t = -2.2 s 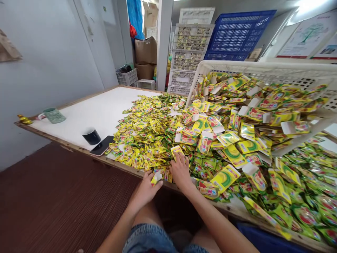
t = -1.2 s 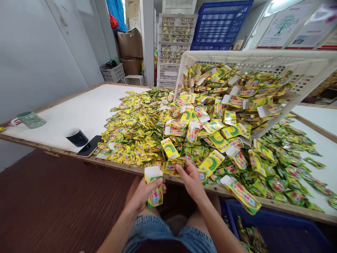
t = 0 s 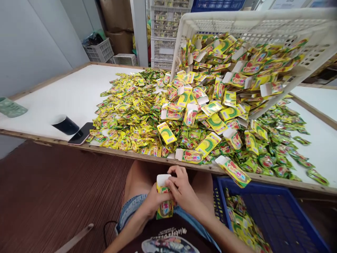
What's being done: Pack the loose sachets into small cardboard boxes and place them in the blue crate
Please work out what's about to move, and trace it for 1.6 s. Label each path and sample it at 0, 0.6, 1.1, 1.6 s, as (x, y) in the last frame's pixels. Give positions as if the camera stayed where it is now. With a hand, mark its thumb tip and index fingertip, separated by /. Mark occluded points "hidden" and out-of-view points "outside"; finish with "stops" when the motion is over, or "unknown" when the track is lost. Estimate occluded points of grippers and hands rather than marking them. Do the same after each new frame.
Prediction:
small yellow-green cardboard box: (165, 200) (164, 207) (164, 209) (163, 206)
left hand: (177, 194)/(174, 188) (163, 202)/(162, 202) (162, 195)/(164, 196) (164, 189)/(164, 192)
right hand: (168, 181)/(169, 189) (169, 198)/(167, 200) (168, 195)/(166, 197) (167, 189)/(166, 194)

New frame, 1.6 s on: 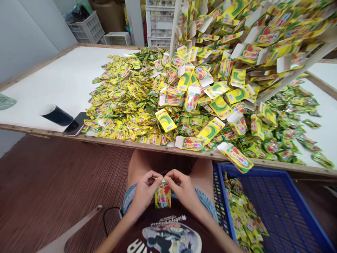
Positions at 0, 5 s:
left hand: (163, 178)/(163, 180) (177, 147)/(171, 133)
right hand: (167, 178)/(166, 182) (253, 174)/(272, 176)

